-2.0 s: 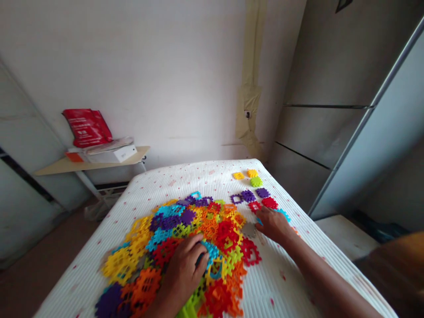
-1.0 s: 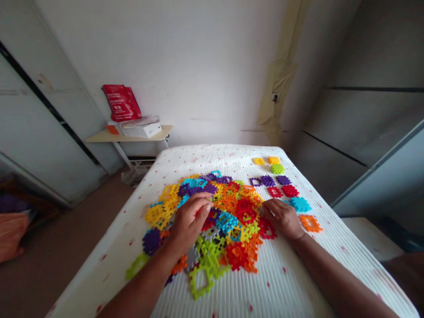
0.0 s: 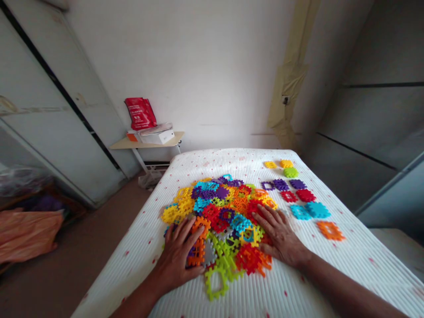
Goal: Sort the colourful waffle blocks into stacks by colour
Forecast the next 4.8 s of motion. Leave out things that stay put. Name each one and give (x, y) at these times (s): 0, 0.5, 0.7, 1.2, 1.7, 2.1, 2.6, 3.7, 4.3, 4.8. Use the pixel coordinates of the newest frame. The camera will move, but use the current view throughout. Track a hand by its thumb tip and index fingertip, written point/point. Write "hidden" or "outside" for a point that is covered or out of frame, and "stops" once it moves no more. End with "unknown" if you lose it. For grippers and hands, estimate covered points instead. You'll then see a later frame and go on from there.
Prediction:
red waffle block: (211, 213) (211, 213) (211, 213) (211, 213) (221, 203) (224, 203) (228, 201) (236, 211) hidden hidden
left hand: (200, 265)/(203, 228) (207, 249)/(210, 217) (209, 248)/(210, 216) (203, 226)/(207, 216) (219, 209)/(218, 199) (218, 208)/(219, 198) (216, 204)/(219, 196) (237, 221)/(222, 190) (221, 210)/(223, 206) (222, 214)/(225, 211)
right hand: (259, 245)/(254, 215) (252, 238)/(248, 206) (252, 237)/(249, 205) (266, 218)/(260, 209) (266, 217)/(261, 211) (264, 218)/(259, 212) (264, 218)/(260, 212) (246, 241)/(236, 222) (298, 200)/(287, 191) (292, 202)/(286, 193)

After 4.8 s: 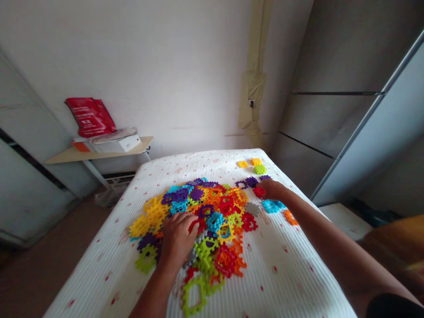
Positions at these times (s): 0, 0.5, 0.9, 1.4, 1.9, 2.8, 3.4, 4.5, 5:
red waffle block: hidden (200, 224) (200, 224) (200, 223) (198, 220) (196, 222) hidden (273, 189) (273, 189)
left hand: (196, 223)/(199, 220) (196, 225)/(200, 222) (193, 226)/(198, 220) (195, 227)/(199, 226) (191, 218)/(195, 214) (197, 219)/(190, 206) (193, 217)/(189, 208) (200, 234)/(197, 231) (191, 221)/(194, 225)
right hand: (262, 197)/(257, 190) (262, 197)/(257, 191) (266, 194)/(257, 185) (251, 204)/(248, 203) (243, 207)/(246, 212) (203, 233)/(197, 213) (265, 196)/(255, 185) (248, 212)/(245, 214) (243, 213)/(245, 218)

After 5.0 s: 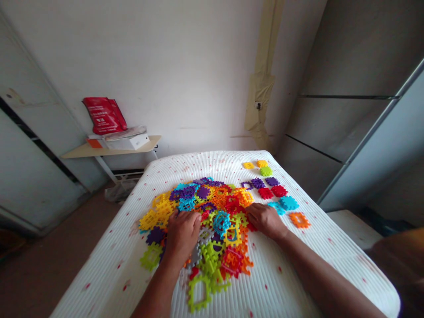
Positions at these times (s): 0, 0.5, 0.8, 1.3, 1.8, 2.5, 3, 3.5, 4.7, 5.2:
red waffle block: (203, 217) (206, 223) (210, 225) (229, 213) (254, 202) (279, 191) stops
red waffle frame block: hidden hidden hidden hidden (234, 203) (234, 203) (236, 206) (233, 204) (132, 211) (143, 205)
left hand: (199, 217)/(201, 221) (199, 214)/(199, 203) (203, 217)/(203, 205) (206, 217)/(203, 204) (204, 216)/(204, 209) (210, 216)/(213, 213) (231, 214)/(230, 205) (228, 217)/(230, 216) (136, 216)/(133, 216) (144, 207)/(141, 209)
right hand: (249, 213)/(250, 218) (225, 229)/(221, 214) (212, 234)/(207, 217) (234, 221)/(227, 204) (269, 196)/(265, 189) (265, 200)/(260, 197) (248, 220)/(250, 225) (247, 221)/(250, 226) (231, 213)/(235, 194) (219, 215)/(224, 196)

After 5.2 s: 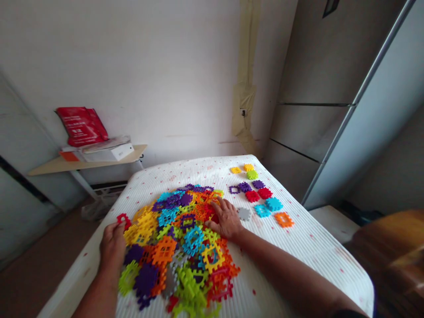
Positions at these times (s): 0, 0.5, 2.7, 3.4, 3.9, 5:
pile of colourful waffle blocks: (180, 243) (178, 244) (175, 234) (176, 235) (174, 237) (176, 231)
red waffle frame block: (124, 221) (128, 214) (122, 201) (142, 191) (145, 194) (150, 200)
left hand: (124, 224)/(122, 225) (130, 216)/(127, 218) (123, 201)/(122, 203) (142, 191)/(144, 193) unknown
right hand: (207, 224)/(211, 203) (196, 222)/(203, 201) (198, 176)/(201, 174) (200, 195)/(201, 191) (194, 195)/(190, 190) (184, 192)/(172, 185)

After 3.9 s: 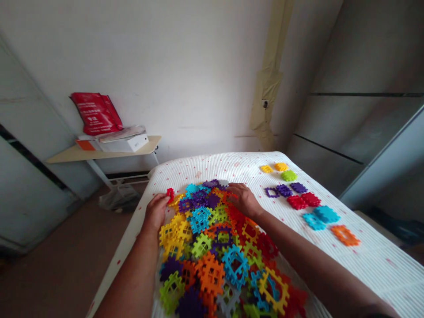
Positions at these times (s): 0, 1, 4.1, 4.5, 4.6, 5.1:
pile of colourful waffle blocks: (215, 246) (217, 237) stops
red waffle frame block: (175, 192) (181, 200) hidden (182, 200) stops
purple waffle block: (210, 184) (206, 185) (294, 183) (295, 183) (297, 183) (300, 185)
right hand: (231, 196)/(225, 190) (214, 190)/(200, 182) (291, 188)/(297, 180) (292, 187)/(299, 181) (293, 185)/(299, 178) (274, 199)/(264, 189)

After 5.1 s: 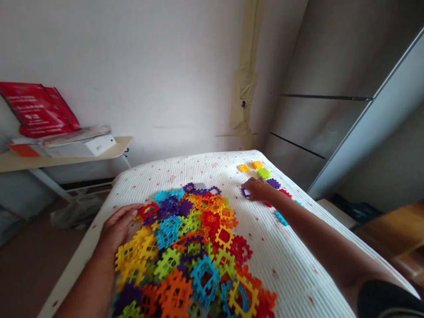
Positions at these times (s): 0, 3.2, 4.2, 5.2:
purple waffle frame block: (214, 191) (214, 191) (198, 191) (213, 178)
right hand: (250, 199)/(241, 190) (277, 187)/(267, 178) (203, 195)/(190, 192) (217, 175)/(213, 174)

